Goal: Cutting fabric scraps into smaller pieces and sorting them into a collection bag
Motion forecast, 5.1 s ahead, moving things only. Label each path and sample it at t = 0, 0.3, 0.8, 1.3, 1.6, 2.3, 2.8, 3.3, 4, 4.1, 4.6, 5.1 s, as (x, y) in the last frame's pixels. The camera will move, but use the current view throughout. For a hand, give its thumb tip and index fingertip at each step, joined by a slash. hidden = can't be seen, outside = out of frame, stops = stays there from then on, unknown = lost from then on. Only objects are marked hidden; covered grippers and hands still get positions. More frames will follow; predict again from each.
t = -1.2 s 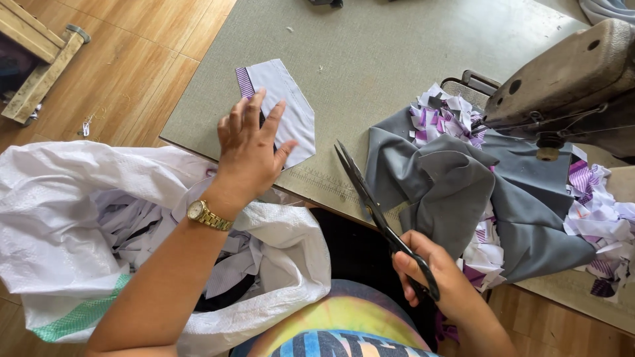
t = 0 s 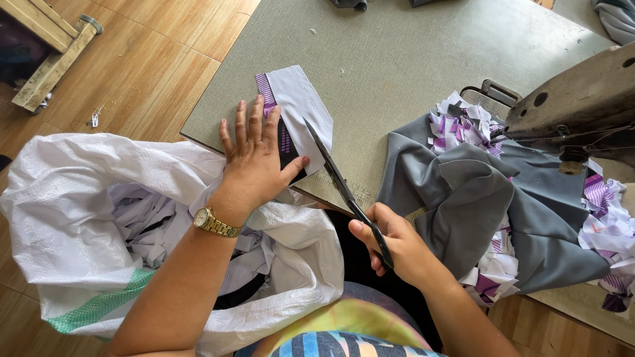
black scissors: (349, 199) (349, 196) (338, 178) (328, 157) (321, 139) (352, 115) (370, 111) (380, 125) (373, 192) (370, 196) (368, 175) (364, 176)
white, purple and black fabric piece: (288, 123) (286, 123) (287, 123) (287, 123) (287, 125) (302, 127) (302, 127) (297, 108) (276, 120) stops
plain white fabric offcut: hidden hidden hidden hidden (314, 104) (336, 98) hidden hidden hidden hidden hidden hidden
left hand: (310, 162)/(276, 109) (311, 163)/(274, 108) (313, 163)/(272, 107) (313, 163)/(274, 108) (314, 161)/(272, 108) (334, 151)/(335, 123) (200, 231)/(189, 221) (304, 149)/(320, 132) (315, 154)/(304, 118) (315, 154)/(304, 119) (314, 154)/(309, 120) (314, 154)/(309, 121)
right hand: (351, 225)/(359, 233) (347, 217)/(358, 228) (335, 199)/(351, 211) (322, 179)/(342, 192) (311, 156)/(334, 173) (372, 114)/(365, 145) (391, 105)/(377, 143) (392, 135)/(387, 160) (396, 226)/(394, 244) (393, 225)/(392, 243) (380, 204)/(389, 222) (374, 203)/(389, 213)

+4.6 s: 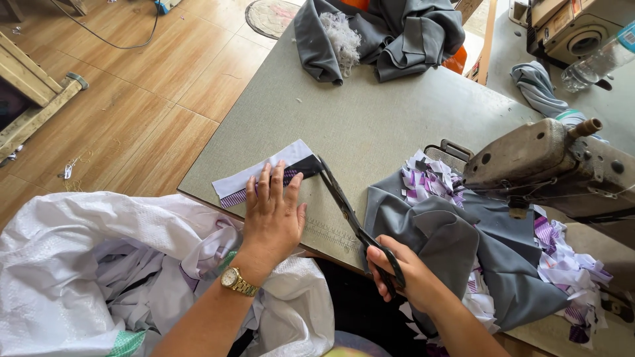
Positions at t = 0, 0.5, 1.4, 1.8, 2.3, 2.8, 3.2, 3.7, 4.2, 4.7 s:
black scissors: (354, 222) (350, 223) (336, 202) (356, 202) (355, 245) (341, 226) (336, 218) (331, 207) (362, 208) (361, 238)
white, purple and black fabric piece: (267, 173) (269, 174) (270, 175) (268, 175) (270, 174) (267, 174) (268, 174) (266, 174) (289, 163) (290, 164)
small white and black fabric strip: hidden hidden (316, 162) (332, 165) (332, 158) stops
small white and black fabric strip: hidden hidden hidden hidden hidden hidden hidden (309, 165) (342, 163) (343, 173)
right hand: (367, 249)/(376, 265) (361, 248)/(375, 257) (339, 229)/(351, 241) (362, 227)/(370, 240) (371, 271)/(386, 285) (350, 257)/(360, 267) (341, 243)/(352, 256) (334, 237)/(348, 245) (368, 232)/(375, 245) (377, 265)/(390, 282)

